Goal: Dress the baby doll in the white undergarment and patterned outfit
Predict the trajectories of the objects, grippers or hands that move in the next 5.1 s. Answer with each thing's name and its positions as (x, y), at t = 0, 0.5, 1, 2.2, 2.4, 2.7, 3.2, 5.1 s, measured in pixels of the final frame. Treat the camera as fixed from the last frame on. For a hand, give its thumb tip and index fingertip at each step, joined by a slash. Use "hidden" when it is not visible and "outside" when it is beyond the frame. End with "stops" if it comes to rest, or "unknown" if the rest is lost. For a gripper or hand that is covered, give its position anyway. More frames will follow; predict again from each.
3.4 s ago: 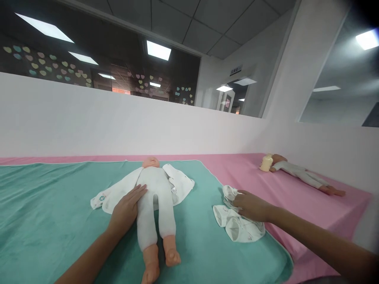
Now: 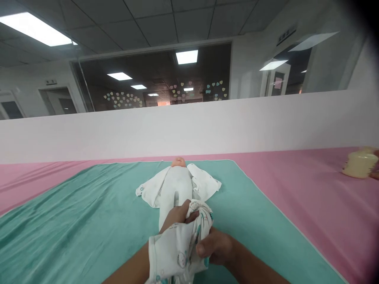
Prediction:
white patterned baby pants: (181, 246) (183, 236) (168, 253) (174, 259) (175, 249) (179, 231) (177, 207) (177, 208)
baby doll with open white shirt: (177, 196) (177, 192) (174, 193) (177, 197) (178, 195) (175, 191) (163, 184) (163, 184)
right hand: (197, 253)/(176, 241) (182, 249)/(175, 244) (168, 226)/(165, 222) (189, 227)/(186, 223) (190, 224)/(184, 212) (195, 223)/(191, 215) (194, 203)/(192, 200) (192, 179)/(195, 182)

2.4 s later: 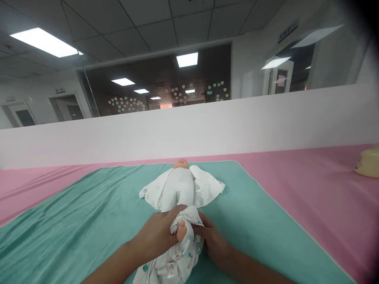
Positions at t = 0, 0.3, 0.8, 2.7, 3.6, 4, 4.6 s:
white patterned baby pants: (176, 252) (181, 234) (180, 209) (180, 211) (176, 210) (175, 213) (174, 209)
baby doll with open white shirt: (179, 197) (176, 193) (164, 186) (164, 186) (164, 186) (164, 186) (167, 188)
right hand: (192, 228)/(186, 215) (197, 227)/(194, 218) (196, 205)/(195, 203) (195, 181)/(198, 184) (191, 181)/(194, 186) (192, 195)/(188, 190) (190, 187)/(186, 186)

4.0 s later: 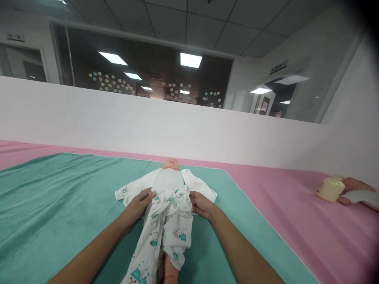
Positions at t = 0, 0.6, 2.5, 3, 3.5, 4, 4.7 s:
baby doll with open white shirt: (169, 200) (171, 198) (168, 203) (171, 204) (170, 203) (169, 207) (169, 207)
left hand: (156, 192)/(158, 196) (160, 194)/(159, 192) (156, 191)/(147, 203) (157, 195)/(150, 203) unknown
right hand: (186, 205)/(182, 198) (186, 195)/(180, 192) unknown

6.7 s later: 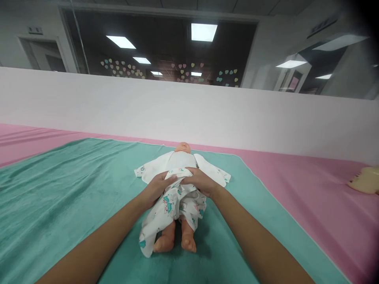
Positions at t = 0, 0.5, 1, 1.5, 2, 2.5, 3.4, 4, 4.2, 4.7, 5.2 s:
white patterned baby pants: (176, 201) (176, 200) (176, 199) (178, 198) (182, 198) (181, 201) (177, 202) (180, 198) (179, 199) (180, 197) (182, 194)
left hand: (179, 178)/(182, 178) (176, 175)/(179, 169) (175, 174)/(178, 171) (176, 174)/(180, 171) (177, 174)/(181, 174) (174, 173)/(182, 171) (173, 172)/(182, 175) (175, 175)/(182, 172) (175, 175)/(182, 173) (177, 176)/(182, 176) (181, 183)/(176, 166)
right hand: (181, 183)/(179, 177) (185, 177)/(183, 174) (180, 188)/(178, 185) (186, 180)/(178, 174) (181, 178)/(176, 176) (177, 197)/(170, 186) (178, 191)/(172, 182) (178, 186)/(172, 181) (176, 194)/(171, 187) (183, 184)/(176, 178) (175, 180)/(174, 176)

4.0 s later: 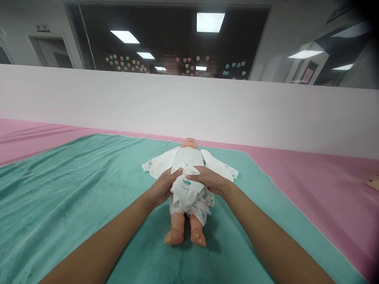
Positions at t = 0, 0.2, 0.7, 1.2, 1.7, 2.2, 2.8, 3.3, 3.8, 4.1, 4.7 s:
white patterned baby pants: (189, 192) (189, 193) (190, 191) (192, 189) (192, 192) (184, 226) (178, 245) (180, 234) (182, 217) (187, 216) (185, 211)
left hand: (184, 170)/(191, 167) (184, 169)/(191, 167) (187, 171)/(191, 170) (190, 177)/(184, 161) (180, 177)/(183, 167) (169, 233)/(172, 223) (174, 241)/(175, 251) (173, 242)/(176, 232) (160, 214)/(163, 198) (169, 203)/(177, 193) (175, 180)/(183, 182)
right hand: (188, 180)/(181, 175) (185, 188)/(180, 181) (192, 178)/(185, 173) (185, 174)/(183, 171) (185, 185)/(180, 177) (179, 212)/(182, 197) (182, 228)/(190, 227) (186, 235)/(183, 225) (184, 217)/(184, 207) (192, 186)/(193, 194) (193, 198)/(196, 192)

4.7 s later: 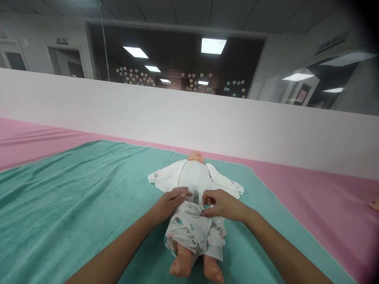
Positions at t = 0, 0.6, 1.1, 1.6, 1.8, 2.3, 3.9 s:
white patterned baby pants: (195, 228) (196, 225) (191, 222) (191, 208) (193, 208) (195, 212) (192, 212)
left hand: (186, 195)/(193, 196) (192, 214)/(195, 205) (179, 194)/(182, 191) (188, 171)/(183, 175) (187, 173)/(184, 179) (186, 174)/(187, 175) unknown
right hand: (203, 214)/(206, 207) (203, 198)/(209, 199) (199, 190)/(202, 192) (203, 174)/(207, 179) (205, 173)/(211, 178) (214, 182)/(214, 189) (213, 193)/(212, 190)

